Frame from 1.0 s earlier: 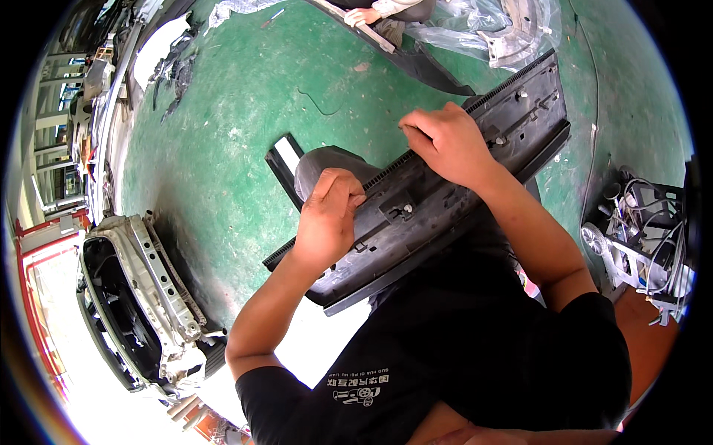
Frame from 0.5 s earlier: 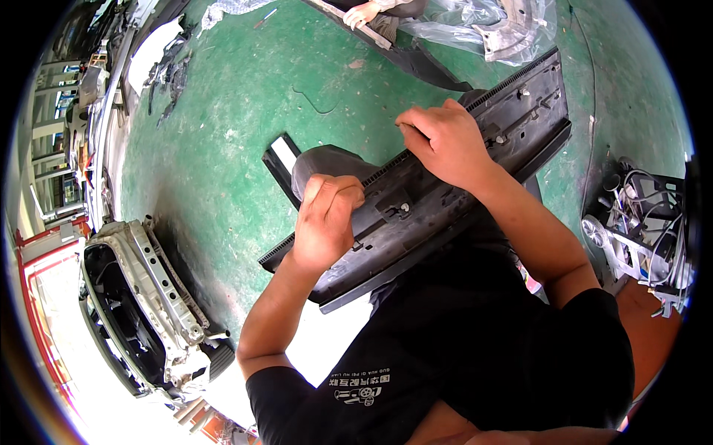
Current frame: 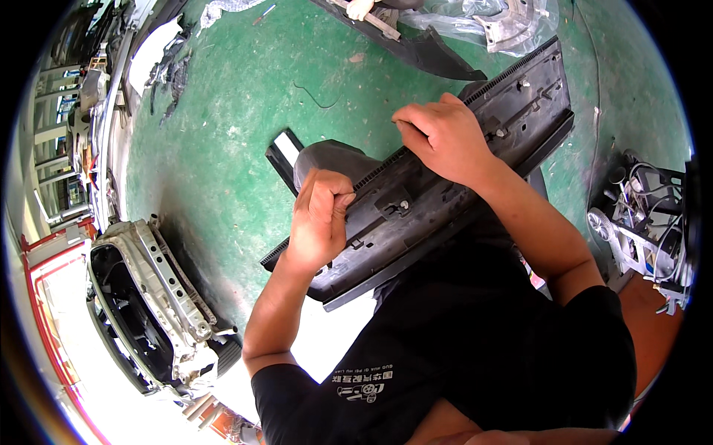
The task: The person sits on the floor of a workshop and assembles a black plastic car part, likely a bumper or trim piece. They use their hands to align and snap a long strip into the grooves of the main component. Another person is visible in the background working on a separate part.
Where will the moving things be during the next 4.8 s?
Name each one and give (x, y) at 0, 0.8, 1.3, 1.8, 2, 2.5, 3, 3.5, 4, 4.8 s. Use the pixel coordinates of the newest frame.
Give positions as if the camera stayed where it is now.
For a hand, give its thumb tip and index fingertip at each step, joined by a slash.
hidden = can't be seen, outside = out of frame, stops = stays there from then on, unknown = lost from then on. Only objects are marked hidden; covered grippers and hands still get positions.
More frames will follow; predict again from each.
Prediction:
left hand: (346, 190)/(347, 191) (350, 199)/(359, 195) (323, 195)/(322, 199) (349, 200)/(345, 184) (350, 199)/(347, 189) (342, 203)/(342, 203) (338, 206)/(332, 207) (330, 200)/(323, 202) (334, 207)/(335, 191) (329, 208)/(331, 206)

